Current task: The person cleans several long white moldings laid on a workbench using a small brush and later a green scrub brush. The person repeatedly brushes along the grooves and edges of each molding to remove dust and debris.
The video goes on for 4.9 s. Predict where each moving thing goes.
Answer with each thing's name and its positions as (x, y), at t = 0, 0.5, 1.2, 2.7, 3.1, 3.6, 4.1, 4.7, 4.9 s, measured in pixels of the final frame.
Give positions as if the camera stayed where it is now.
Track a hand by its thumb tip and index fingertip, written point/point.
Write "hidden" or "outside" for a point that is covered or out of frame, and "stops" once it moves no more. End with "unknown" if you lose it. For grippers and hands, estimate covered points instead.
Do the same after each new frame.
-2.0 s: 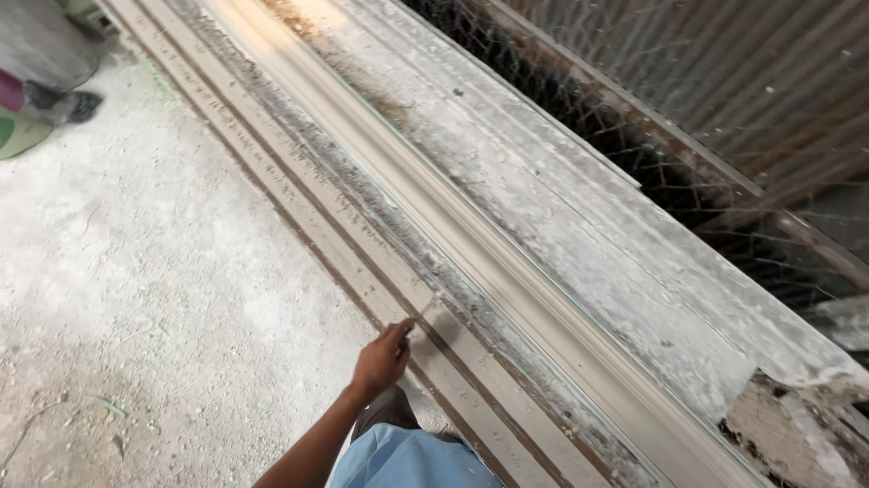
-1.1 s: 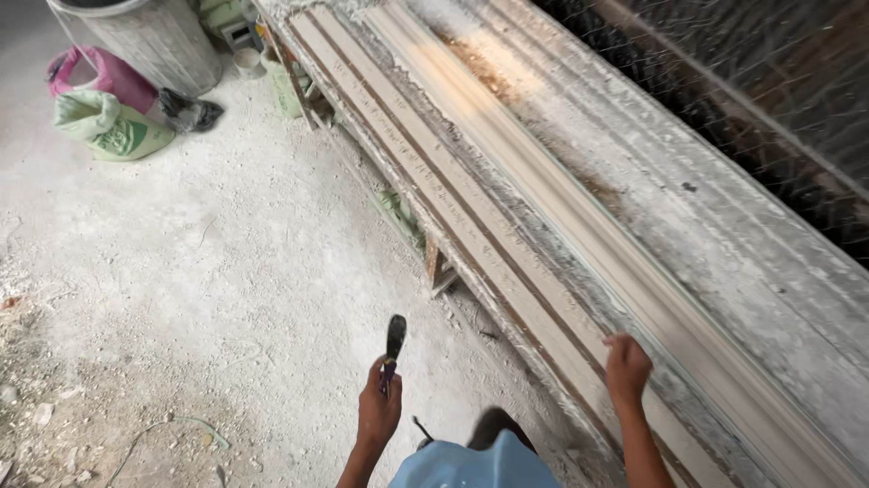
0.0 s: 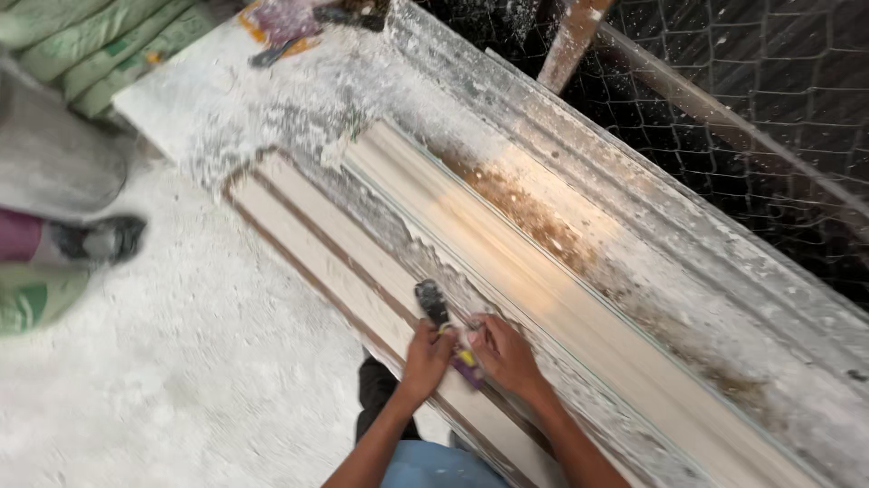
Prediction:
putty knife with purple handle: (445, 329) (467, 156) (426, 146) (441, 138) (497, 163) (527, 188) (565, 210) (645, 283) (657, 295)
left hand: (449, 335)/(445, 332) (443, 160)/(451, 136) (420, 153)/(420, 159) (433, 137)/(443, 134) (488, 153)/(501, 164) (522, 196)/(533, 196) (566, 223)/(578, 220) (649, 304)/(651, 293) (668, 317)/(673, 310)
right hand: (476, 337)/(475, 322) (468, 168)/(473, 155) (430, 147)/(429, 140) (537, 271)/(567, 264) (580, 329)/(612, 328) (575, 328)/(608, 327) (589, 332)/(626, 333) (752, 450)/(791, 442) outside

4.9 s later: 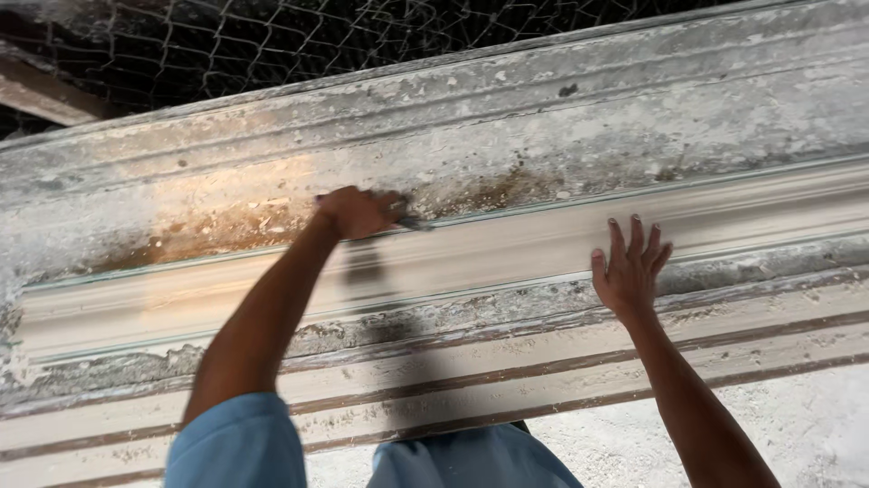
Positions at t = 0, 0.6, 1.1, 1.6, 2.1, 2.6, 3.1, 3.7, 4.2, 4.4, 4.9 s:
putty knife with purple handle: (387, 214) (495, 191) (570, 178) (642, 170) (672, 165) (688, 176) (725, 173) (786, 160) (835, 151) outside outside
left hand: (406, 226)/(414, 206) (511, 204)/(513, 188) (575, 195)/(578, 179) (643, 181)/(643, 174) (683, 175)/(675, 166) (689, 182)/(700, 170) (725, 185)/(734, 169) (789, 170)/(794, 162) (842, 161)/(843, 154) outside outside
right hand: (600, 246)/(617, 217) (615, 249)/(633, 221) (689, 232)/(696, 204) (787, 213)/(793, 189) (789, 212)/(795, 191) outside outside outside outside outside outside

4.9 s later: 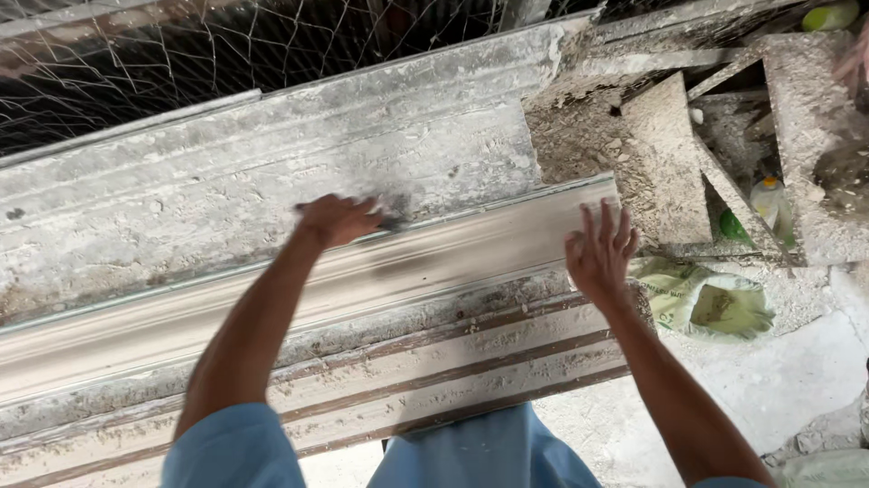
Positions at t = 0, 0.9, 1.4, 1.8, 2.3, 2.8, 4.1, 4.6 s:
putty knife with purple handle: (364, 218) (458, 200) (531, 174) (554, 165) (562, 165) hidden outside outside
left hand: (372, 232)/(382, 212) (469, 203)/(475, 193) (540, 173)/(533, 173) (557, 163)/(554, 155) (565, 162)/(562, 150) (533, 204)/(519, 200) outside outside
right hand: (566, 235)/(580, 208) (583, 234)/(598, 206) (584, 232)/(598, 203) (584, 228)/(597, 201) (582, 227)/(595, 199) (568, 222)/(582, 193) outside outside

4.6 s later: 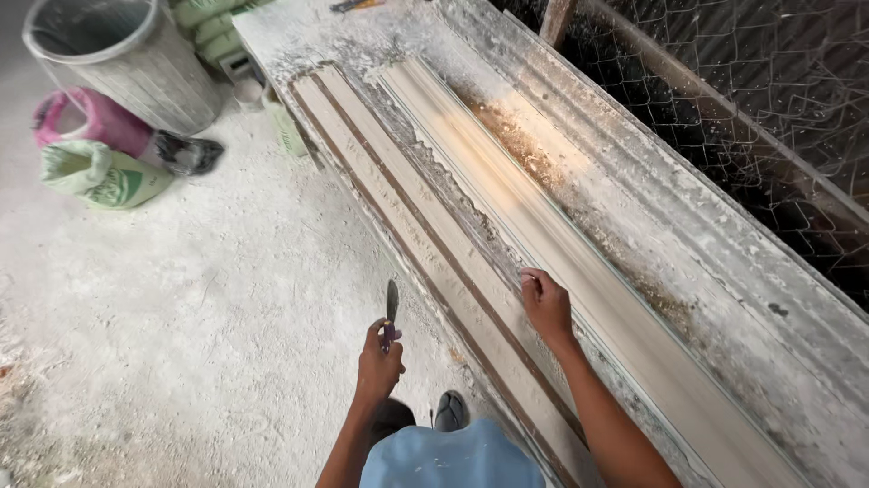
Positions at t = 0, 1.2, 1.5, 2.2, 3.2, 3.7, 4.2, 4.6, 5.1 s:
putty knife with purple handle: (390, 319) (385, 64) (389, 60) (377, 43) (377, 44) (381, 54) (374, 38) (383, 39) (395, 58)
left hand: (397, 348)/(386, 324) (399, 74)/(382, 55) (395, 72)/(384, 55) (389, 67)/(374, 47) (380, 54)/(370, 41) (366, 58)/(374, 52) (361, 35)/(372, 41) (367, 39)/(380, 47) (377, 56)/(391, 64)
right hand: (526, 283)/(527, 276) (448, 138)/(475, 122) (450, 135)/(477, 119) (452, 135)/(480, 119) (452, 135)/(480, 119) (450, 136)/(478, 120) (450, 134)/(478, 116) (450, 141)/(480, 132) (442, 165)/(477, 175)

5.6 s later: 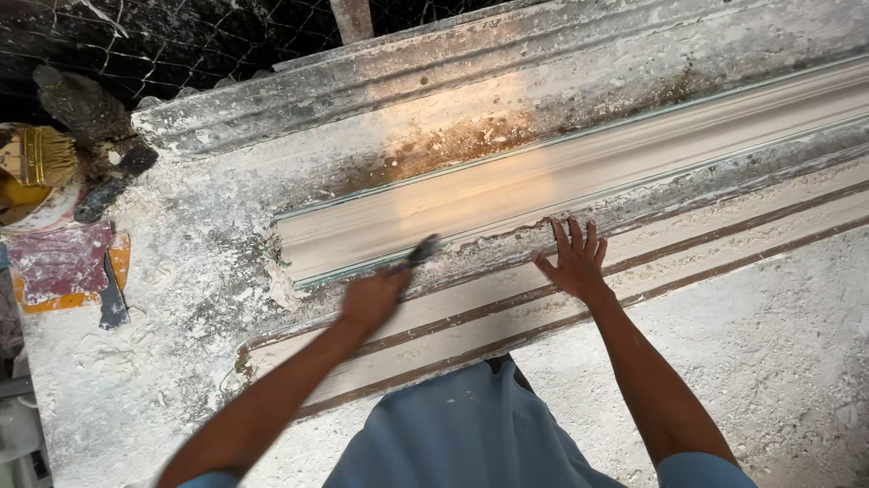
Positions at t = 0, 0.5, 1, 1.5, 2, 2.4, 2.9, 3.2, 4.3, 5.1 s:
putty knife with purple handle: (411, 260) (428, 255) (448, 247) (430, 255) (497, 240) (495, 236) (502, 230) (563, 216) (625, 209) (629, 203)
left hand: (400, 289)/(412, 273) (417, 280)/(427, 267) (444, 272)/(451, 260) (417, 282)/(433, 269) (487, 265)/(484, 259) (485, 261)/(486, 254) (498, 255)/(502, 235) (552, 245)/(553, 229) (612, 232)/(611, 223) (617, 230)/(622, 214)
right hand: (535, 259)/(556, 221) (533, 260)/(557, 222) (531, 259)/(559, 221) (552, 262)/(585, 226) (565, 265)/(603, 233) (565, 267)/(603, 235) (643, 258)/(664, 223) (680, 222)/(698, 191) (687, 230)/(707, 198) (683, 229)/(705, 196)

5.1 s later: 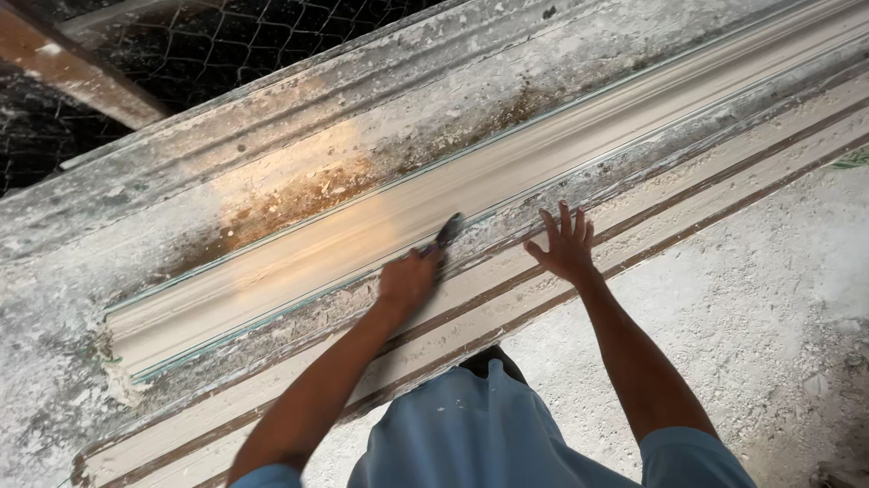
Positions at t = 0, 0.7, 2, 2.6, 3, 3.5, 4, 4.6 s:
putty knife with purple handle: (441, 240) (483, 214) (554, 187) (613, 185) (682, 144) (716, 120) (743, 101) (763, 99)
left hand: (433, 270)/(439, 252) (485, 235)/(483, 216) (549, 211)/(547, 196) (618, 204)/(609, 191) (677, 165)/(676, 154) (710, 149)/(706, 134) (740, 126)/(737, 116) (766, 122)/(758, 111)
right hand: (527, 248)/(543, 210) (607, 198)/(615, 169) (631, 169)/(641, 143) (751, 123)/(749, 102) (726, 132)/(730, 107) (719, 138)/(734, 111) (800, 97)/(807, 71) (812, 86)/(809, 63)

